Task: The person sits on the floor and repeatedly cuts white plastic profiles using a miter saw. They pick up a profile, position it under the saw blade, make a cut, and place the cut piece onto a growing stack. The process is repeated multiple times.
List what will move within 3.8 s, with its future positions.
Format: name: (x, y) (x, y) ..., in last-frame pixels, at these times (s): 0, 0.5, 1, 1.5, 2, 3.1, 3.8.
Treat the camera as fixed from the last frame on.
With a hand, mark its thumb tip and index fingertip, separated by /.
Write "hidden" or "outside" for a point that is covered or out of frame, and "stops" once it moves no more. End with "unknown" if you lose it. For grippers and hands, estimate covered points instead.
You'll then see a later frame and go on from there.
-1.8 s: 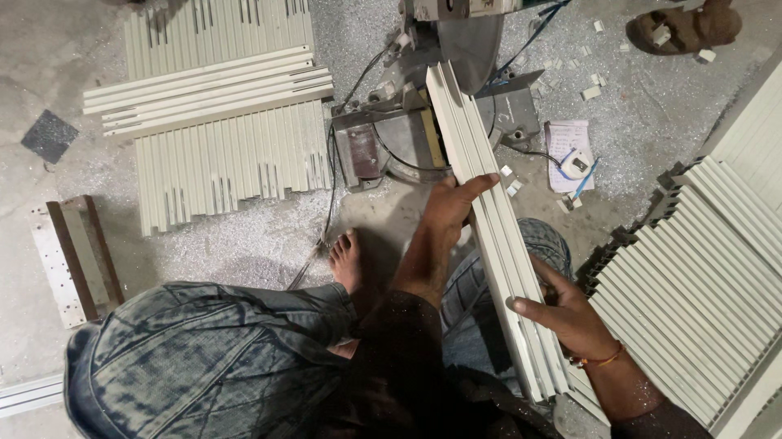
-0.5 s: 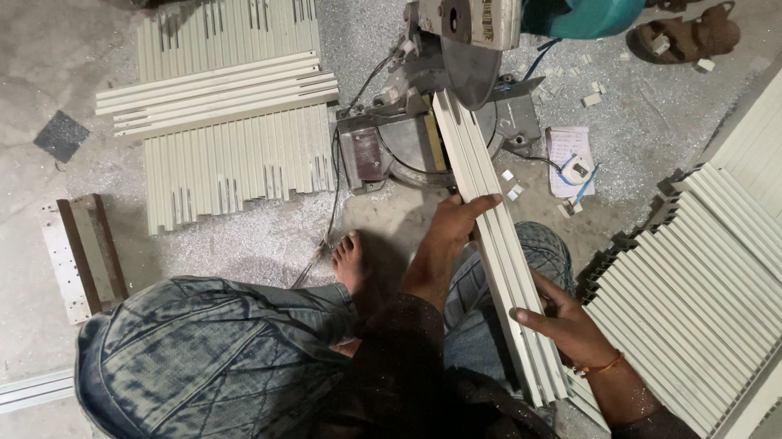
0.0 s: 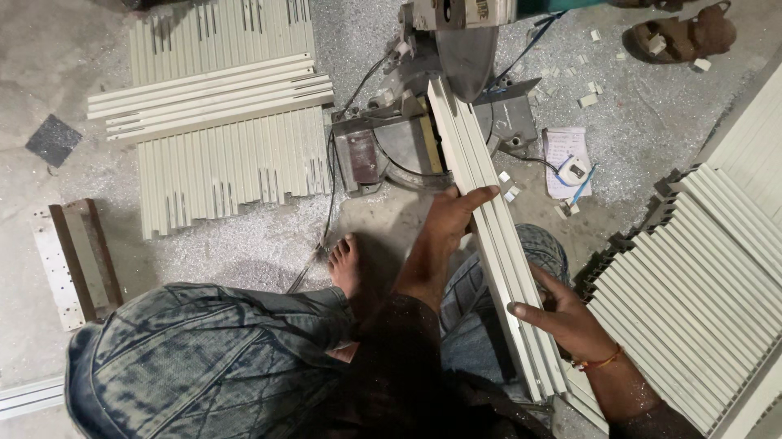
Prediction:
bundle of white slotted profiles: (495, 238) (494, 219) (495, 228) (501, 247) (503, 239) (499, 238) (505, 242)
left hand: (491, 191)/(485, 191) (489, 167)/(483, 171) (488, 179)/(482, 181) (496, 199)/(494, 197) (500, 188)/(492, 187) (493, 186)/(489, 190) (501, 189)/(495, 190)
right hand: (517, 306)/(520, 262) (516, 283)/(518, 239) (514, 289)/(515, 248) (521, 313)/(522, 269) (524, 303)/(527, 261) (518, 295)/(524, 257) (525, 304)/(530, 263)

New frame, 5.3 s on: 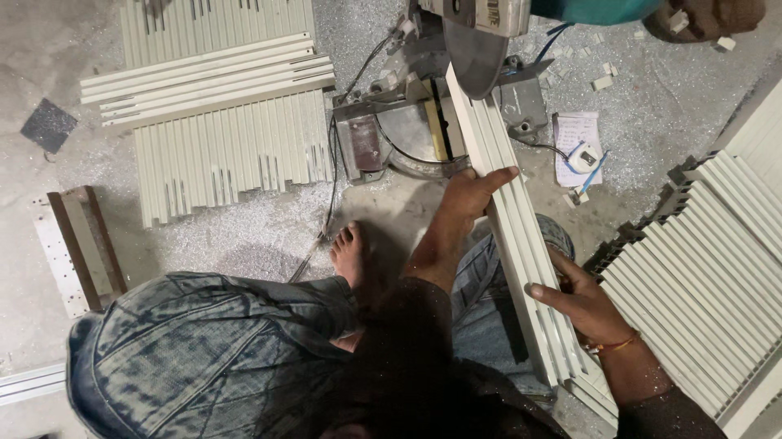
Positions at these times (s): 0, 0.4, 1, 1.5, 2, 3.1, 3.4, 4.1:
bundle of white slotted profiles: (513, 226) (520, 233) (520, 211) (514, 237) (560, 272) (684, 350) stops
single white profile: hidden hidden hidden hidden outside (772, 383) (747, 377) (700, 364)
left hand: (511, 171)/(505, 175) (517, 179)/(513, 181) (517, 152)/(508, 158) (511, 178)/(509, 177) (609, 271)/(602, 270) (567, 289)/(563, 267) (569, 288)/(566, 267) (580, 290)/(568, 268)
right hand: (532, 289)/(534, 247) (541, 299)/(542, 256) (540, 275)/(540, 230) (537, 291)/(543, 254) (574, 365)/(605, 334) (713, 425)/(741, 433) (712, 418)/(720, 413) (707, 421)/(716, 416)

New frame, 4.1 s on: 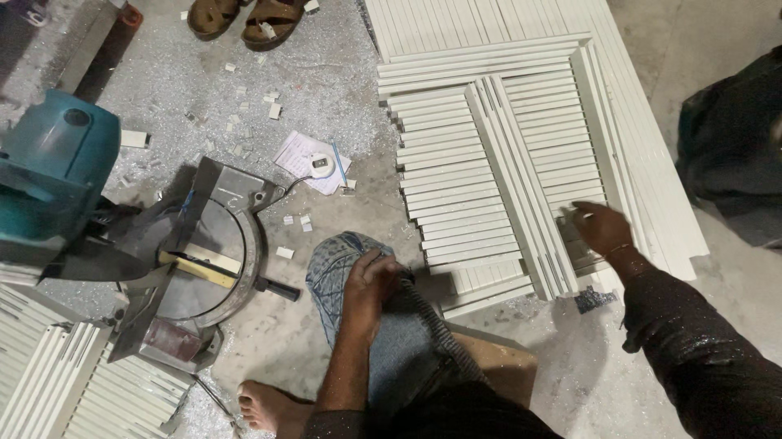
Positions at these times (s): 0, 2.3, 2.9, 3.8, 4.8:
bundle of white slotted profiles: (522, 188) (456, 241) outside outside (87, 426)
left hand: (387, 266)/(378, 250) outside outside outside/(71, 438) outside/(63, 425)
right hand: (576, 215)/(579, 202) (489, 286)/(474, 229) outside (326, 377)/(287, 356) (343, 367)/(308, 351)

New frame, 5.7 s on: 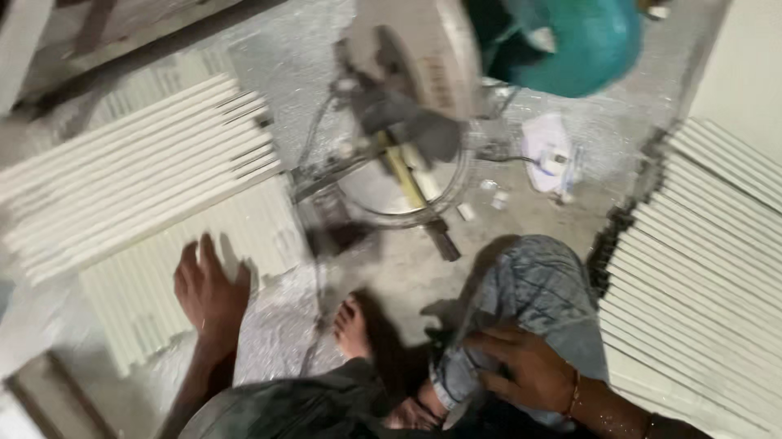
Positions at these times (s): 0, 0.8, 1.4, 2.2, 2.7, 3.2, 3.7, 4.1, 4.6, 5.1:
bundle of white profiles: hidden (693, 382) (701, 403) (690, 402) outside (591, 382) (569, 379) (570, 380) (556, 369) (518, 314)
left hand: (247, 265)/(209, 234) (411, 370)/(411, 320) (419, 385)/(425, 326) (405, 400)/(411, 325) (427, 336)/(377, 218) (518, 346)/(433, 291) (469, 296)/(451, 270) (468, 290)/(458, 271) (466, 276)/(445, 263) (507, 286)/(505, 280)
right hand: (490, 373)/(474, 337) (674, 399)/(697, 372) (665, 405)/(680, 386) (680, 419)/(691, 397) outside (594, 428)/(587, 353) outside/(583, 363) outside/(616, 392) outside/(608, 386) (550, 368)/(530, 302)

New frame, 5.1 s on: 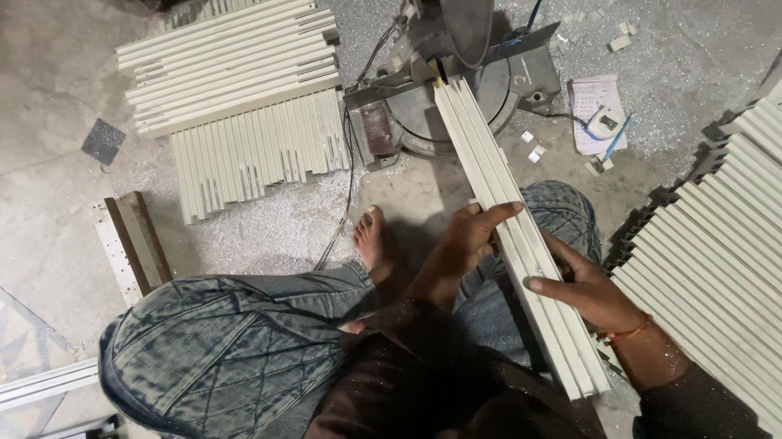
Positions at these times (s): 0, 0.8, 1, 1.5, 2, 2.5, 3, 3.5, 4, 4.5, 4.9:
bundle of white profiles: (518, 238) (509, 222) (506, 221) (505, 210) (501, 187) (503, 176) (502, 188) (507, 198) (509, 202) (508, 188) (507, 174)
left hand: (513, 205)/(515, 209) (509, 195)/(507, 201) (506, 194)/(506, 200) (502, 181)/(505, 188) (498, 155)/(501, 161) (498, 143)/(500, 151) (498, 155)/(502, 164) (505, 169)/(509, 177) (509, 173)/(509, 183) (507, 157)/(507, 167) (506, 146)/(507, 159)
right hand: (533, 282)/(534, 234) (522, 269)/(527, 220) (519, 270)/(524, 219) (517, 259)/(522, 209) (515, 232)/(516, 182) (517, 217)/(521, 172) (514, 228)/(520, 184) (523, 244)/(526, 197) (524, 250)/(526, 201) (525, 236)/(528, 188) (523, 224)/(523, 177)

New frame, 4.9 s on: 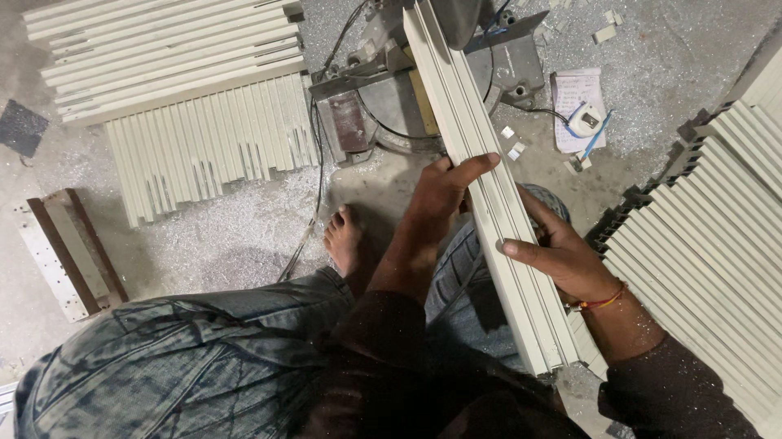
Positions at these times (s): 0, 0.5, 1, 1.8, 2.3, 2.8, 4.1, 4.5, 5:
bundle of white profiles: (490, 185) (487, 199) (490, 208) (490, 194) (489, 175) (490, 190) (496, 191) (496, 178) (499, 204)
left hand: (491, 158)/(490, 166) (488, 168)/(488, 176) (492, 187)/(489, 192) (495, 173)/(490, 176) (490, 153)/(491, 156) (493, 169)/(488, 174) (500, 165)/(500, 165) (501, 155)/(500, 160) (501, 180)/(499, 181)
right hand: (507, 243)/(507, 187) (503, 244)/(506, 197) (509, 261)/(509, 210) (510, 251)/(510, 198) (509, 232)/(509, 178) (507, 242)/(512, 193) (516, 244)/(515, 194) (516, 237)/(512, 184) (513, 255)/(517, 207)

